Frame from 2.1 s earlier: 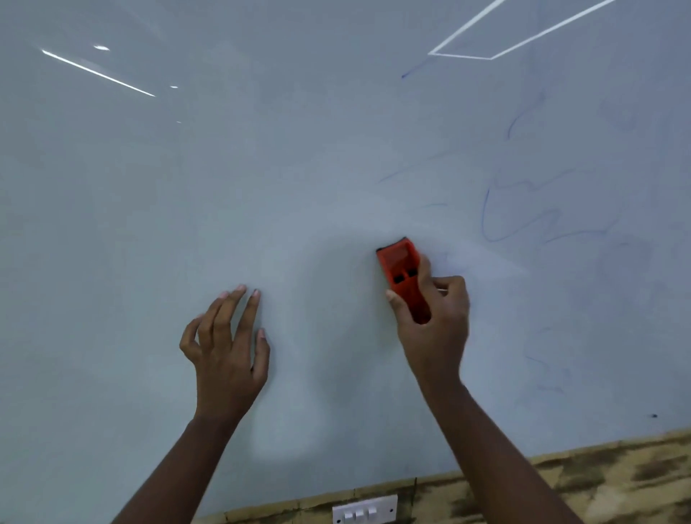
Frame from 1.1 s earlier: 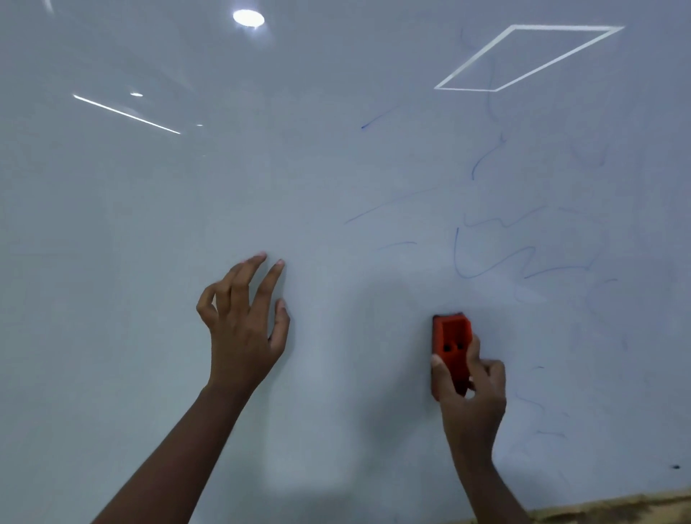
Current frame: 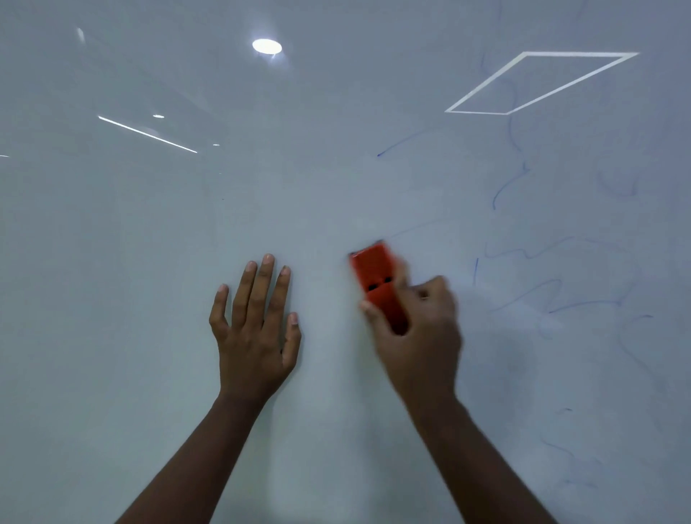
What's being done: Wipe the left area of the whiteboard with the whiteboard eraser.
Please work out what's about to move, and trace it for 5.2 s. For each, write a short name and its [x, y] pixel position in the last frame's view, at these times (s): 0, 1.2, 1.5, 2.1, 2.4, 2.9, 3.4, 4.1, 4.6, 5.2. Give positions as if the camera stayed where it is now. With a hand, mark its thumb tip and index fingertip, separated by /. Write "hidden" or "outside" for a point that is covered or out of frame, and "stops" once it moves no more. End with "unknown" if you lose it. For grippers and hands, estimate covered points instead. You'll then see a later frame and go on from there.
red whiteboard eraser: [380, 285] [411, 155] [502, 142] [390, 71] outside [356, 14] outside outside outside outside
left hand: [285, 311]/[274, 267] [256, 205]/[237, 155] [258, 202]/[238, 152] [259, 76]/[244, 9] [262, 77]/[245, 7] [264, 58]/[245, 0] [271, 6]/outside [269, 3]/outside [278, 1]/outside outside
right hand: [367, 304]/[401, 262] [394, 173]/[428, 121] [482, 134]/[532, 94] [400, 78]/[430, 12] [528, 2]/outside [359, 14]/outside outside outside outside outside

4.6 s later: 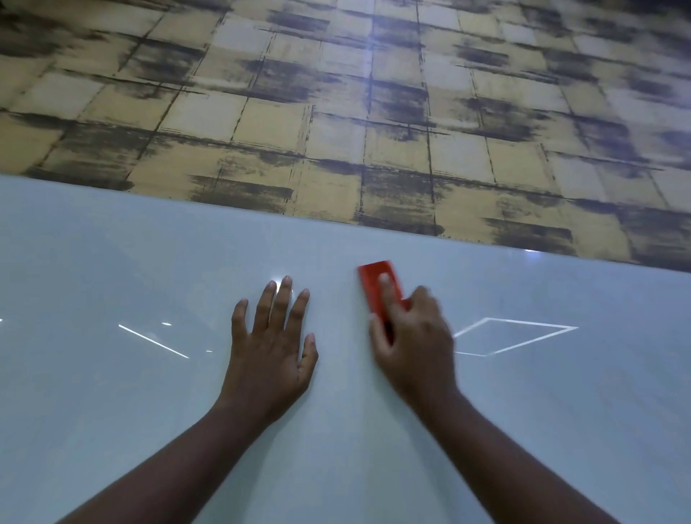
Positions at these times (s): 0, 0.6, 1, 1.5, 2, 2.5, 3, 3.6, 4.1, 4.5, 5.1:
red whiteboard eraser: [382, 298] [512, 277] [479, 332] [537, 366] [449, 474] [571, 496] outside outside outside outside outside
left hand: [306, 337]/[296, 294] [380, 340]/[378, 296] [389, 346]/[379, 302] [391, 397]/[382, 346] [382, 449]/[378, 390] [363, 504]/[362, 436] outside/[350, 514] outside outside outside outside
right hand: [379, 315]/[396, 274] [501, 290]/[527, 260] [467, 352]/[488, 309] [531, 394]/[549, 349] [432, 513]/[459, 443] outside/[592, 471] outside outside outside outside outside

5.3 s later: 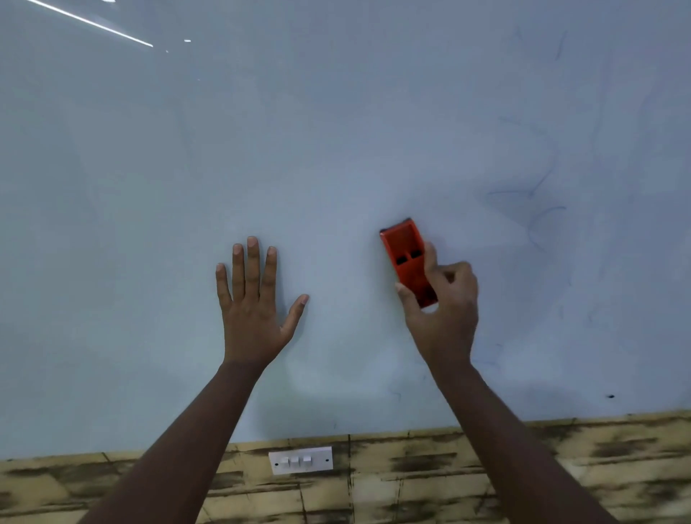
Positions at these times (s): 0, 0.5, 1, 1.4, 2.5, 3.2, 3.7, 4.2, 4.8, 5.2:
red whiteboard eraser: [411, 263] [357, 405] [417, 381] [354, 436] [389, 378] [481, 422] [477, 368] [529, 337] [436, 332] [514, 303]
left hand: [298, 291]/[261, 248] [295, 329]/[264, 287] [297, 374]/[267, 332] [293, 382]/[268, 340] [283, 382]/[270, 346] [385, 340]/[357, 303] [384, 346]/[356, 308] [372, 334]/[359, 301] [372, 289]/[363, 253] [369, 292]/[363, 257]
right hand: [394, 292]/[422, 248] [372, 414]/[351, 388] [397, 394]/[414, 395] [341, 438]/[345, 443] [382, 378]/[391, 377] [482, 417]/[475, 425] [465, 375]/[485, 367] [523, 337]/[545, 335] [432, 351]/[456, 312] [501, 319]/[540, 294]

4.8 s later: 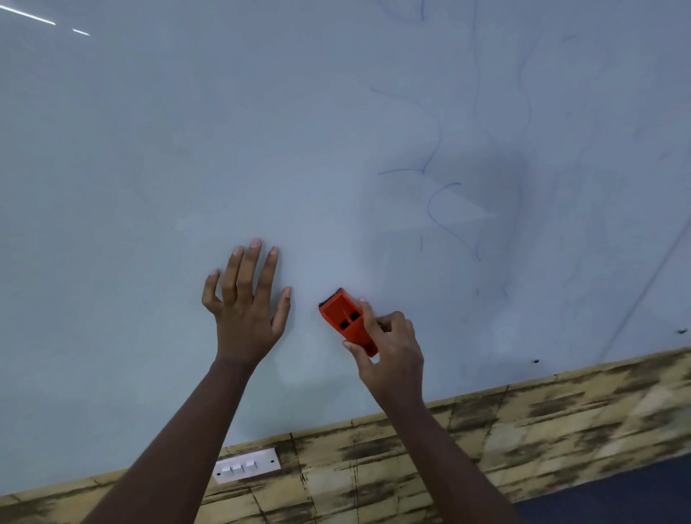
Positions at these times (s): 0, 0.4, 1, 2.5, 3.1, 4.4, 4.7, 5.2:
red whiteboard eraser: [351, 322] [425, 284] [358, 277] [479, 132] [326, 125] outside outside outside
left hand: [277, 284]/[259, 247] [277, 287]/[260, 252] [274, 281]/[260, 246] [236, 148]/[209, 90] [208, 44]/outside outside outside outside
right hand: [350, 341]/[369, 299] [413, 302]/[450, 273] [351, 299]/[377, 264] [464, 139]/[513, 103] [319, 158]/[340, 86] outside outside outside

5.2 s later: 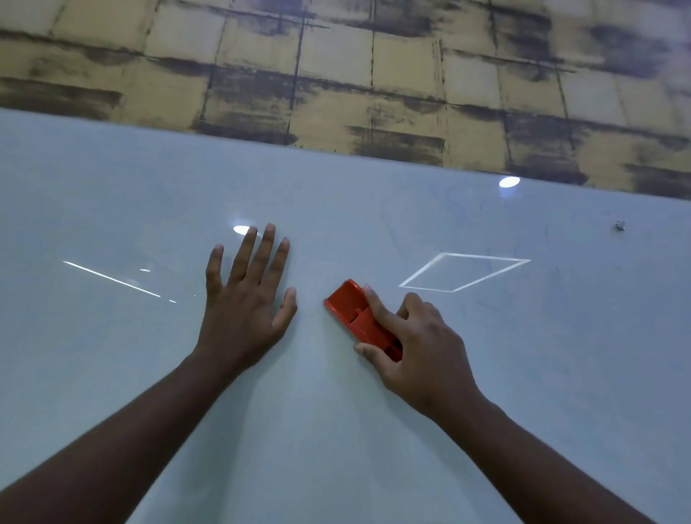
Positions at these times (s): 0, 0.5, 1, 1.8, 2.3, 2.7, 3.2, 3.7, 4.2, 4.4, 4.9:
red whiteboard eraser: [364, 320] [465, 247] [362, 210] [382, 222] [516, 224] [494, 260] [495, 295] [509, 362] [539, 388] [609, 394] outside
left hand: [286, 285]/[277, 236] [286, 263]/[280, 216] [286, 262]/[281, 216] [321, 269]/[307, 224] [385, 293]/[380, 249] [386, 294]/[379, 251] [383, 311]/[376, 265] [392, 355]/[369, 299] [403, 380]/[375, 326] [407, 398]/[380, 345] [427, 461]/[399, 410]
right hand: [363, 336]/[376, 275] [454, 243]/[482, 214] [362, 208]/[388, 169] [372, 228]/[397, 184] [507, 219]/[534, 200] [484, 261]/[509, 228] [494, 301]/[519, 263] [496, 373]/[524, 334] [540, 403]/[562, 355] [601, 403]/[631, 362] outside/[522, 487]

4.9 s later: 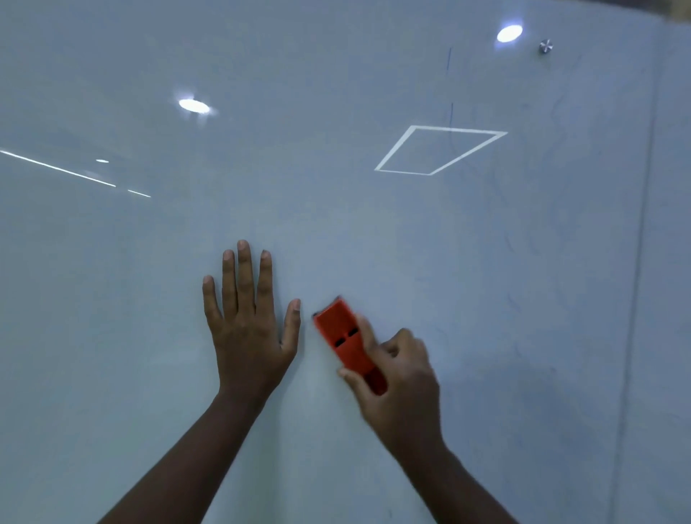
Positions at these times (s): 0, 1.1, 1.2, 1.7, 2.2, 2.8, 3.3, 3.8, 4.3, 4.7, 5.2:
red whiteboard eraser: [351, 344] [364, 450] [376, 449] [396, 458] [422, 461] outside outside outside outside outside outside
left hand: [287, 298]/[253, 253] [283, 398]/[260, 357] [284, 405]/[260, 365] [283, 435]/[261, 396] [287, 461]/[263, 419] [289, 508]/[266, 466] outside/[264, 490] outside/[257, 521] outside [304, 523]/[302, 483] [342, 448]/[334, 408]
right hand: [343, 370]/[365, 313] [353, 476]/[383, 425] [368, 473]/[398, 424] [381, 489]/[416, 446] [406, 481]/[454, 450] outside outside outside outside outside outside

